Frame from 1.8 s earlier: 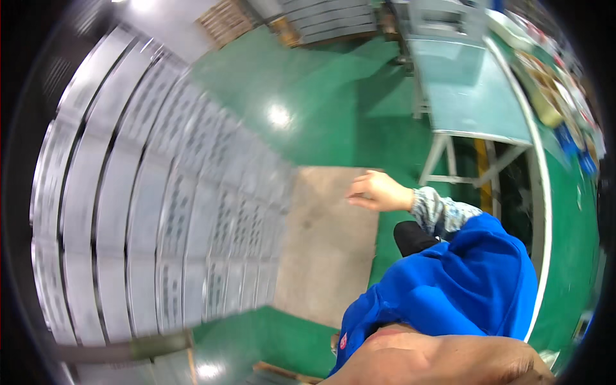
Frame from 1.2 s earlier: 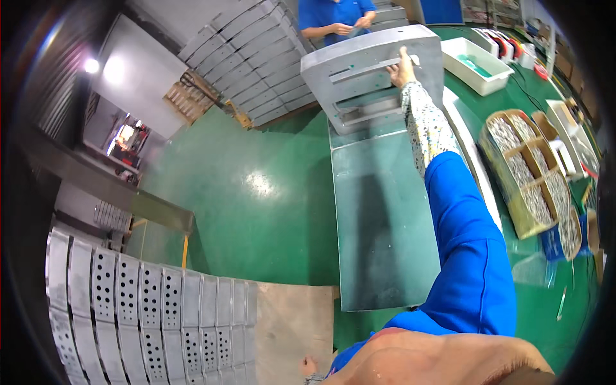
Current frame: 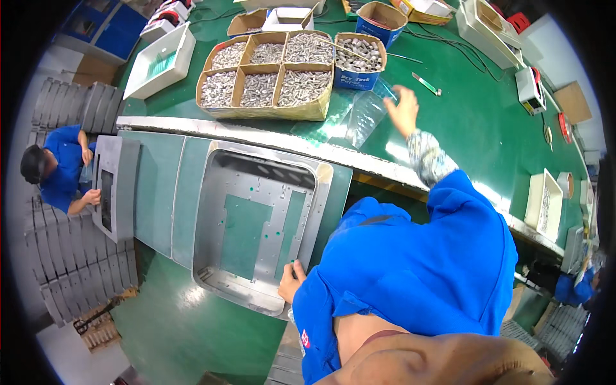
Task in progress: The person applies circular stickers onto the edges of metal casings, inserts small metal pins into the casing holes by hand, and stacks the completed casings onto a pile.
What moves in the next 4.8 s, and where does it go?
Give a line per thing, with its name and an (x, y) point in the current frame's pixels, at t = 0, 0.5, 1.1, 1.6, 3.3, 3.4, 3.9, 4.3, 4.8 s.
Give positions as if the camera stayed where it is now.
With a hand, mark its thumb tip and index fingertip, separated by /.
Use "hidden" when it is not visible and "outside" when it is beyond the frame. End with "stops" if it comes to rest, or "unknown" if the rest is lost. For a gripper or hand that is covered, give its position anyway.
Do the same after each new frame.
clear sheet of round green stickers: (368, 114) (288, 170) (231, 233) (246, 223) (252, 226) (253, 226) (254, 226) (241, 224) (227, 252)
left hand: (297, 261)/(296, 268) (268, 187)/(237, 176) (217, 239)/(215, 239) (226, 232)/(229, 231) (232, 232)/(231, 232) (232, 232)/(231, 232) (233, 233)/(232, 232) (223, 234)/(221, 233) (216, 259)/(215, 260)
right hand: (385, 100)/(395, 91) (311, 149)/(304, 146) (219, 225)/(211, 221) (211, 208)/(207, 206) (218, 165)/(218, 164) (218, 165)/(218, 164) (218, 166)/(217, 163) (215, 168)/(215, 163) (211, 248)/(207, 246)

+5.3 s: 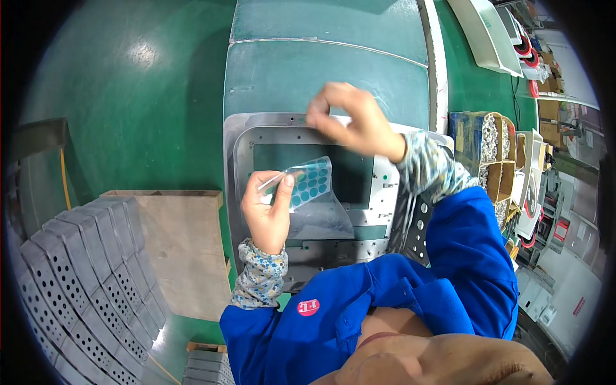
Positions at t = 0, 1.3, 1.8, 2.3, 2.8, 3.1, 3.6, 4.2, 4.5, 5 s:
clear sheet of round green stickers: (310, 190) (321, 185) (321, 194) (474, 252) (440, 260) (447, 260) (449, 255) stops
thin wooden stick: hidden hidden hidden hidden (488, 233) (488, 233) (488, 233) (455, 242) (429, 248) (494, 235)
left hand: (290, 176)/(284, 177) (303, 183)/(296, 182) (299, 186)/(293, 185) (402, 239)/(413, 220) (455, 262)/(457, 255) (461, 258)/(462, 252) (460, 260)/(460, 255) (457, 251)/(457, 240) (430, 253)/(434, 245) (393, 203)/(388, 194)
right hand: (315, 125)/(317, 119) (301, 118)/(303, 114) (289, 118)/(290, 115) (454, 253)/(455, 245) (444, 260)/(443, 263) (445, 265)/(444, 267) (480, 264)/(488, 267) (476, 253)/(479, 247) (436, 260)/(438, 251) (497, 237)/(505, 236)

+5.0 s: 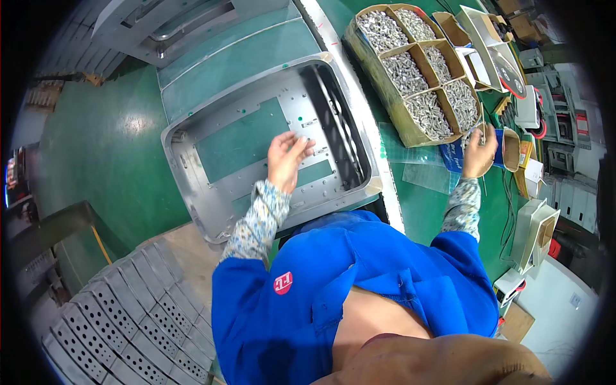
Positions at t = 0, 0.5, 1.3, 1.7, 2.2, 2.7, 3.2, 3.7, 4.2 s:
thin wooden stick: (472, 129) (477, 131) (486, 135) (486, 135) (486, 135) (486, 135) hidden hidden hidden
handful of small metal pins: hidden hidden hidden hidden hidden hidden (421, 115) (344, 136) (238, 183)
left hand: (300, 136)/(298, 131) (329, 92)/(333, 88) (307, 117)/(308, 110) (289, 116)/(290, 111) (299, 122)/(301, 118) (307, 90)/(309, 87) (308, 154)/(314, 151) (310, 157)/(332, 155) (235, 165)/(249, 160)
right hand: (477, 130)/(488, 125) (353, 122)/(352, 112) (340, 132)/(339, 118) (335, 135)/(336, 120) (337, 132)/(337, 119) (342, 129)/(339, 115) (416, 120)/(418, 117) (351, 144)/(344, 139) (253, 194)/(245, 193)

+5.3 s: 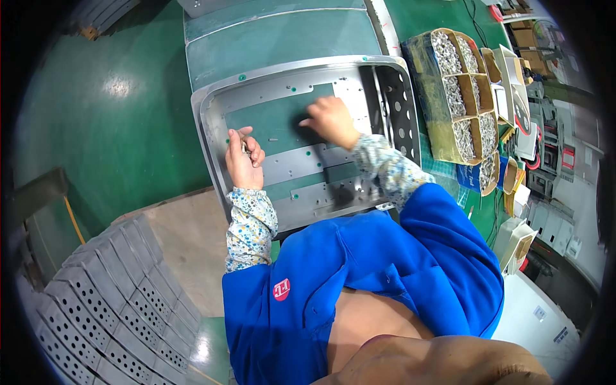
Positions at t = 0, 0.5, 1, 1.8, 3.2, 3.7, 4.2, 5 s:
handful of small metal pins: (245, 147) (280, 142) (320, 115) hidden (260, 144) (259, 151) (255, 151) (249, 160)
left hand: (232, 131)/(249, 129) (275, 122)/(286, 120) (328, 102)/(328, 100) (316, 93)/(324, 93) (253, 128)/(261, 126) (253, 136)/(257, 132) (244, 139)/(251, 137) (236, 151)/(244, 143)
right hand: (308, 121)/(315, 116) (369, 94)/(367, 90) (366, 94)/(367, 89) (348, 84)/(348, 83) (299, 87)/(297, 82) (295, 90)/(297, 85) (289, 91)/(297, 84) (234, 111)/(231, 109)

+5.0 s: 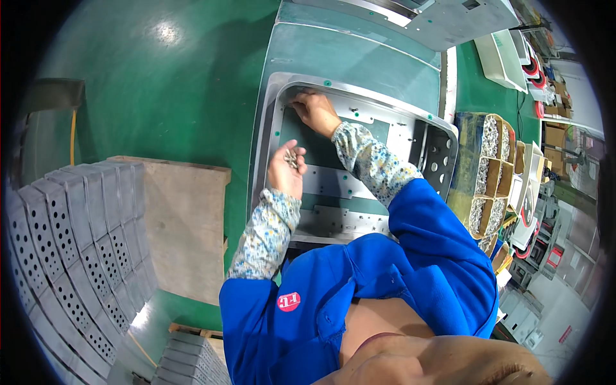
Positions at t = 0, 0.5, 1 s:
handful of small metal pins: (291, 159) (295, 191) (284, 182)
left hand: (283, 146)/(292, 141) (291, 173)/(294, 169) (281, 177)/(282, 171)
right hand: (295, 107)/(293, 103) (288, 106)/(287, 102) (290, 177)/(292, 172)

